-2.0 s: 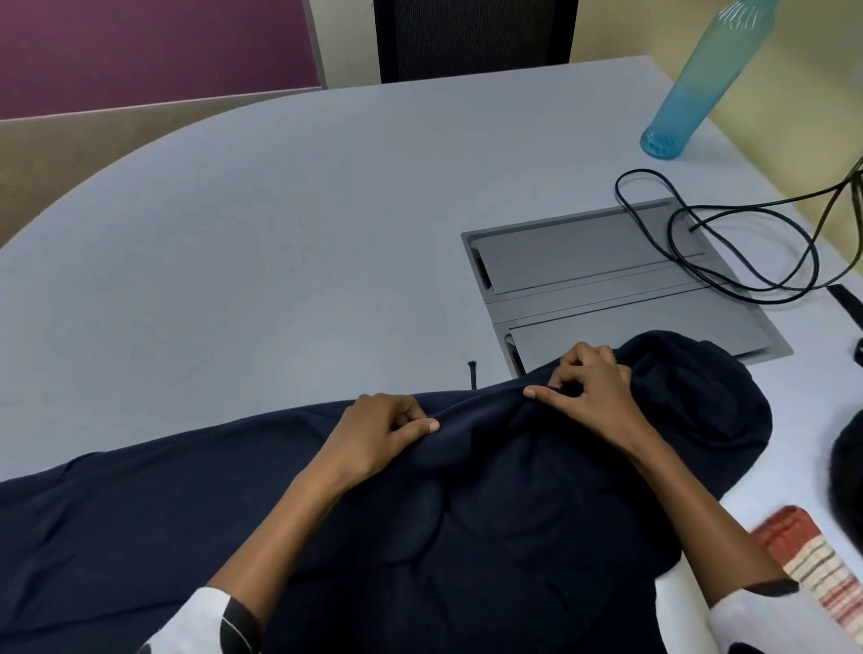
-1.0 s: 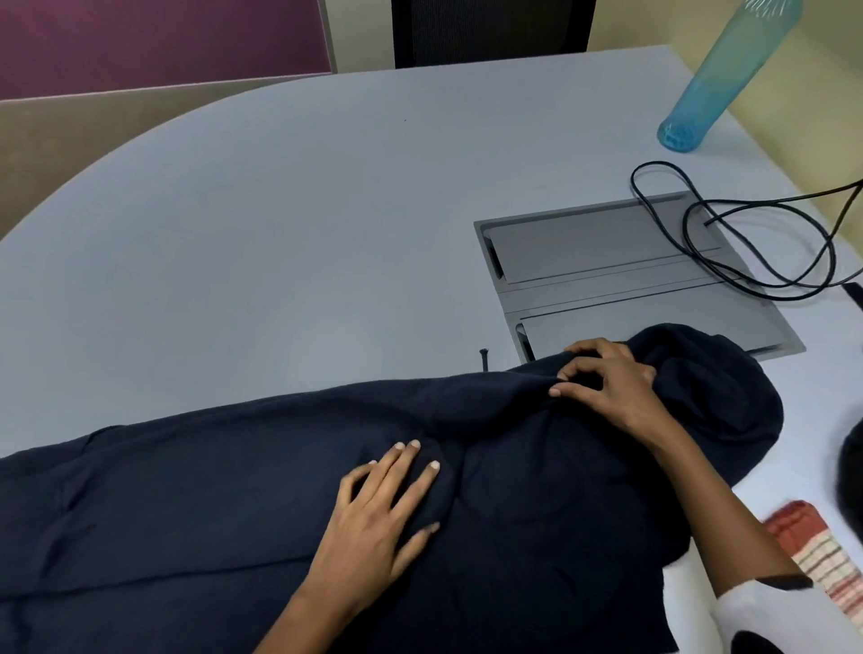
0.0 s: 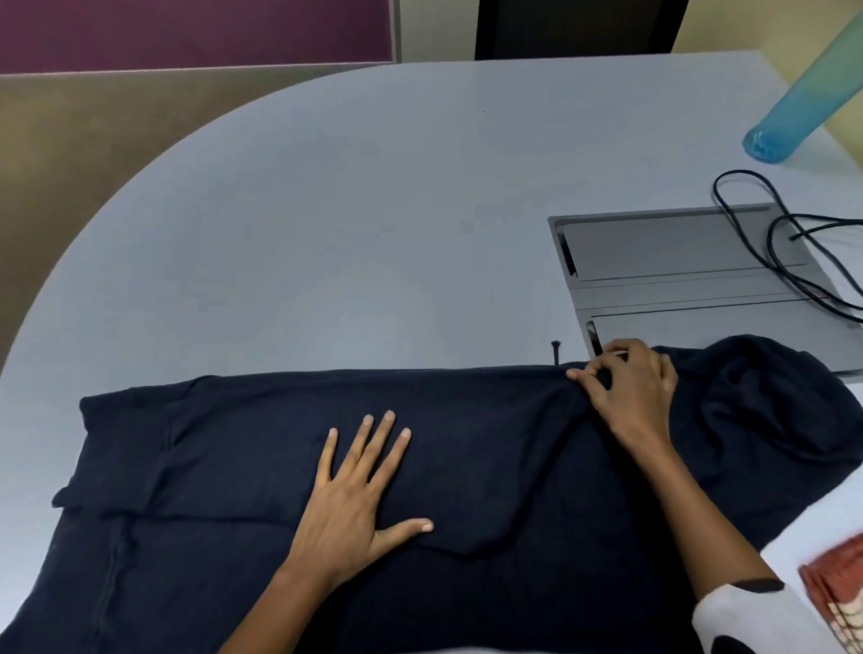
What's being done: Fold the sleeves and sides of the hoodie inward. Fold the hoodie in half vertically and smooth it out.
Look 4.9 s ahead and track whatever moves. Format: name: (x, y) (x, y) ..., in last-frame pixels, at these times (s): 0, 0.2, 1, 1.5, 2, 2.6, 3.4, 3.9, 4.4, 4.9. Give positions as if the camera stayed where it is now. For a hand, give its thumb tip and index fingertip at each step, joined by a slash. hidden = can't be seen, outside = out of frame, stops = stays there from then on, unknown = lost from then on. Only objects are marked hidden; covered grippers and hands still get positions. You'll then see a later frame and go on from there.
navy blue hoodie: (452, 506) (453, 506) (410, 504) (410, 504) (410, 504) (410, 504) (470, 491) (462, 541) (416, 550) (336, 570)
left hand: (430, 518)/(404, 431) (428, 519)/(403, 431) (257, 466)/(229, 398) (162, 451)/(150, 405) (195, 450)/(160, 402) (568, 527)/(547, 435) (601, 541)/(564, 444) (590, 494)/(570, 429) (705, 435)/(684, 452) (522, 429)/(542, 442)
right hand: (570, 373)/(585, 383) (570, 375)/(590, 374) (352, 460)/(384, 396) (354, 458)/(387, 398) (447, 526)/(486, 462) (616, 547)/(632, 511) (856, 418)/(856, 424) (861, 424)/outside (667, 505)/(706, 521) (600, 560)/(651, 515)

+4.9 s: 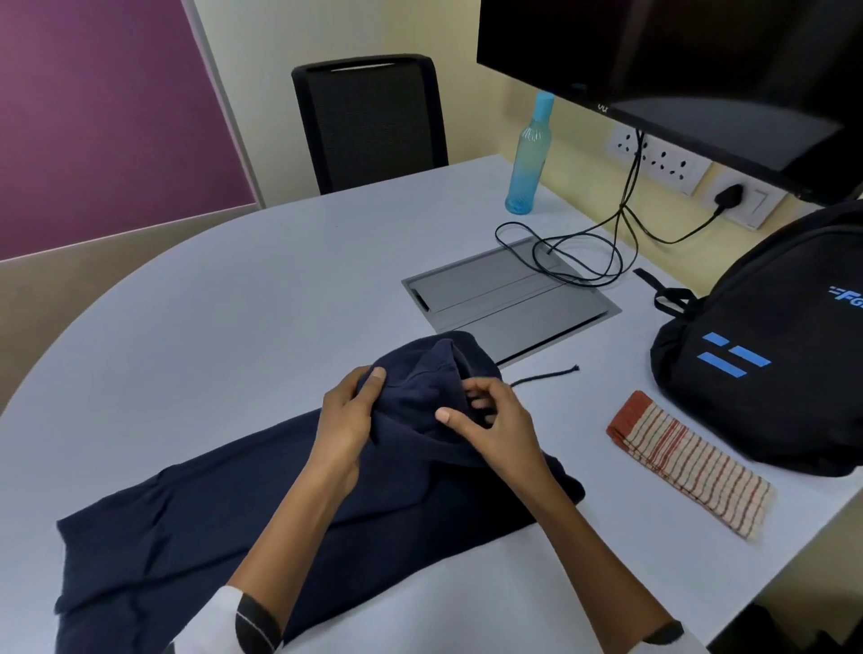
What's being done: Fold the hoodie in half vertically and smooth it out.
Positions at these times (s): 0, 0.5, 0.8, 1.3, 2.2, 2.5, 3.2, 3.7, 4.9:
navy blue hoodie: (310, 492) (299, 514) (275, 519) (258, 509) (257, 532) (266, 537) (254, 542) (265, 538) (240, 541)
left hand: (382, 368)/(397, 375) (309, 400)/(327, 395) (278, 394)/(259, 440) (148, 374)/(99, 427) (108, 491)/(39, 535) (126, 540)/(106, 539) (31, 599)/(55, 585) (74, 604)/(67, 624) (106, 508)/(133, 550)
right hand: (437, 414)/(457, 388) (338, 436)/(318, 412) (289, 455)/(274, 404) (398, 528)/(418, 473) (340, 533)/(359, 466) (292, 560)/(313, 478) (285, 556)/(319, 488) (279, 529)/(319, 522) (203, 517)/(192, 511)

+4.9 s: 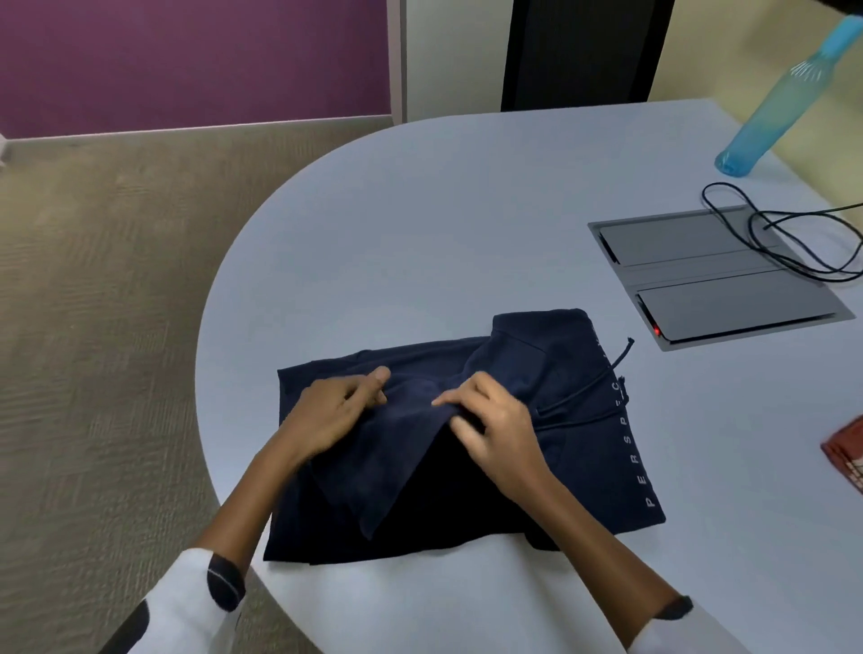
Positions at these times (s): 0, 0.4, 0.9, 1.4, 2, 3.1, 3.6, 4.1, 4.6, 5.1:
left hand: (385, 372)/(377, 416) (377, 370)/(397, 379) (299, 380)/(314, 387) (300, 318)/(321, 324) (365, 433)/(349, 397) (297, 470)/(303, 457) (326, 477)/(320, 494) (318, 451)/(304, 484) (313, 432)/(303, 402) (388, 432)/(363, 418)
right hand: (455, 407)/(440, 398) (475, 324)/(483, 321) (404, 436)/(413, 421) (429, 443)/(423, 448) (370, 488)/(381, 486) (368, 371)/(354, 362) (352, 373)/(351, 372) (354, 342)/(347, 350) (393, 352)/(378, 340) (512, 431)/(512, 395)

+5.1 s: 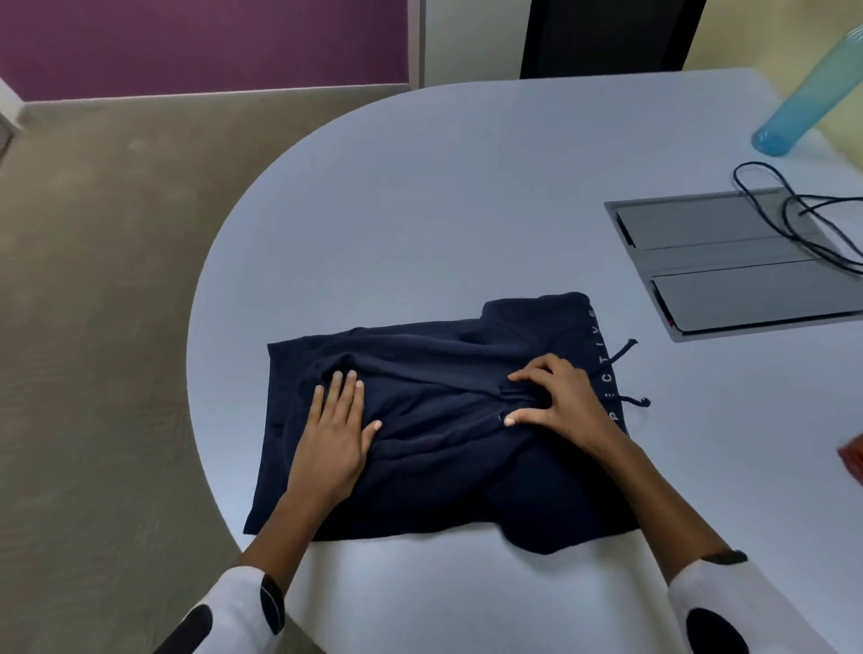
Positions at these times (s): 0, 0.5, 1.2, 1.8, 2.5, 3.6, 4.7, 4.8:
left hand: (376, 413)/(353, 397) (422, 411)/(408, 361) (342, 376)/(355, 366) (366, 389)/(369, 380) (360, 390)/(357, 369) (543, 510)/(540, 465) (434, 486)/(433, 428) (398, 487)/(409, 429)
right hand: (504, 419)/(508, 381) (528, 390)/(525, 366) (371, 378)/(374, 385) (490, 308)/(481, 315) (526, 463)/(526, 427) (590, 488)/(598, 473) (484, 505)/(510, 479) (482, 508)/(511, 482)

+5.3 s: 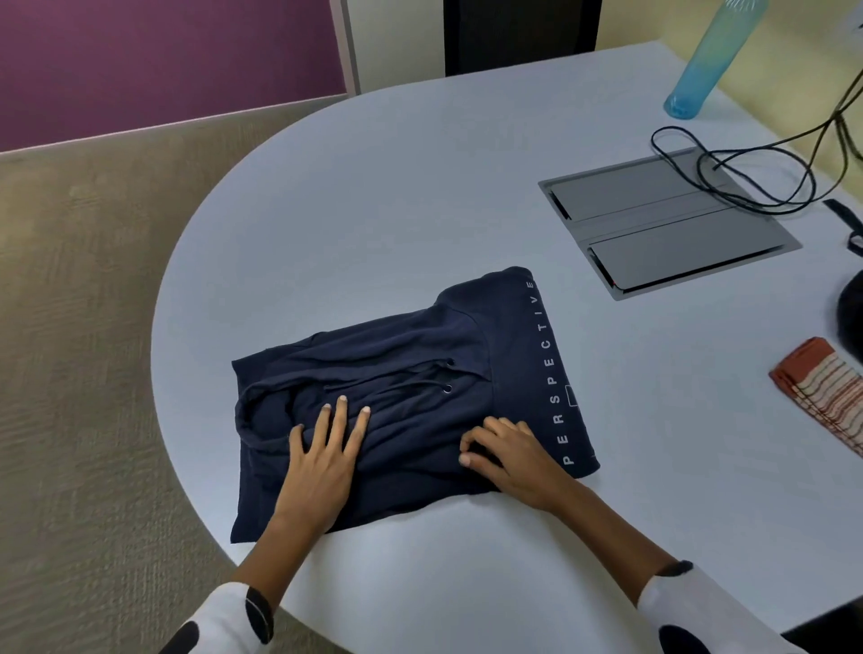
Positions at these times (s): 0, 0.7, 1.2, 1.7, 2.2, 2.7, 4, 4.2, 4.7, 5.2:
navy blue hoodie: (409, 401) (412, 404) (412, 405) (414, 407) (414, 407) (414, 407) (333, 410) (329, 413) (328, 417) (325, 424)
left hand: (339, 475)/(357, 416) (308, 417)/(295, 415) (322, 401)/(317, 373) (363, 457)/(318, 383) (360, 462)/(313, 385) (346, 447)/(320, 398) (198, 416)/(249, 413) (230, 421)/(251, 435) (228, 435)/(221, 433) (240, 398)/(224, 385)
right hand: (464, 456)/(464, 448) (423, 473)/(417, 408) (430, 434)/(419, 397) (472, 384)/(494, 332) (518, 385)/(532, 341) (551, 411)/(562, 401) (229, 476)/(261, 368) (207, 498)/(247, 392) (253, 460)/(260, 390) (267, 438)/(283, 356)

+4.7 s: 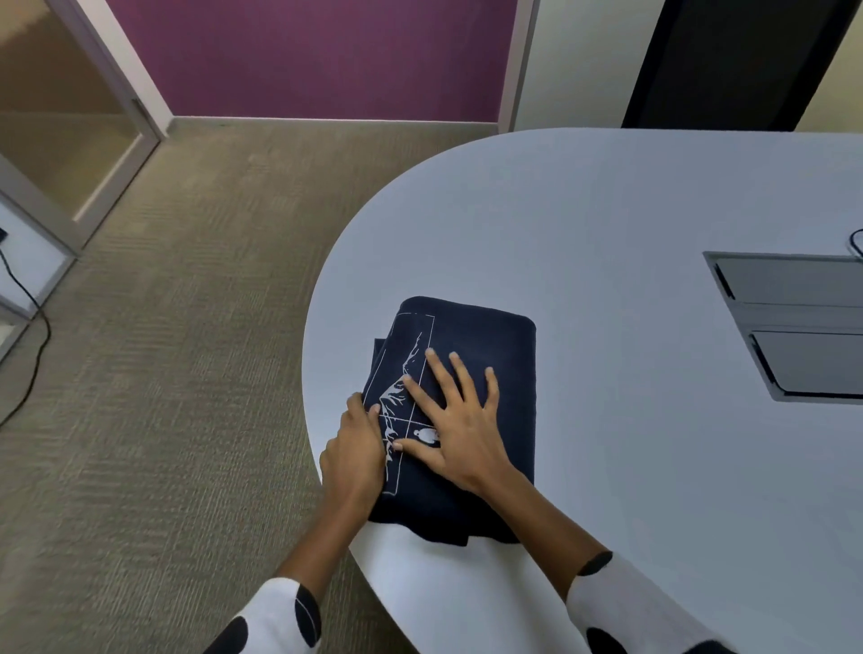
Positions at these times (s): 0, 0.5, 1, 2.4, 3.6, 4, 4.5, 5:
navy blue hoodie: (448, 418) (442, 422) (430, 412) (450, 429) (615, 434) stops
left hand: (373, 404)/(362, 399) (392, 375)/(377, 358) (365, 332)/(358, 343) (455, 434)/(404, 360) (518, 355)/(523, 370) (597, 446)/(561, 375) (601, 470)/(566, 369) (595, 478)/(562, 374)
right hand: (393, 435)/(409, 374) (404, 419)/(432, 350) (400, 427)/(418, 348) (490, 418)/(501, 412) (546, 432)/(562, 405) (597, 400)/(605, 360) (587, 382)/(624, 341) (636, 477)/(690, 440)

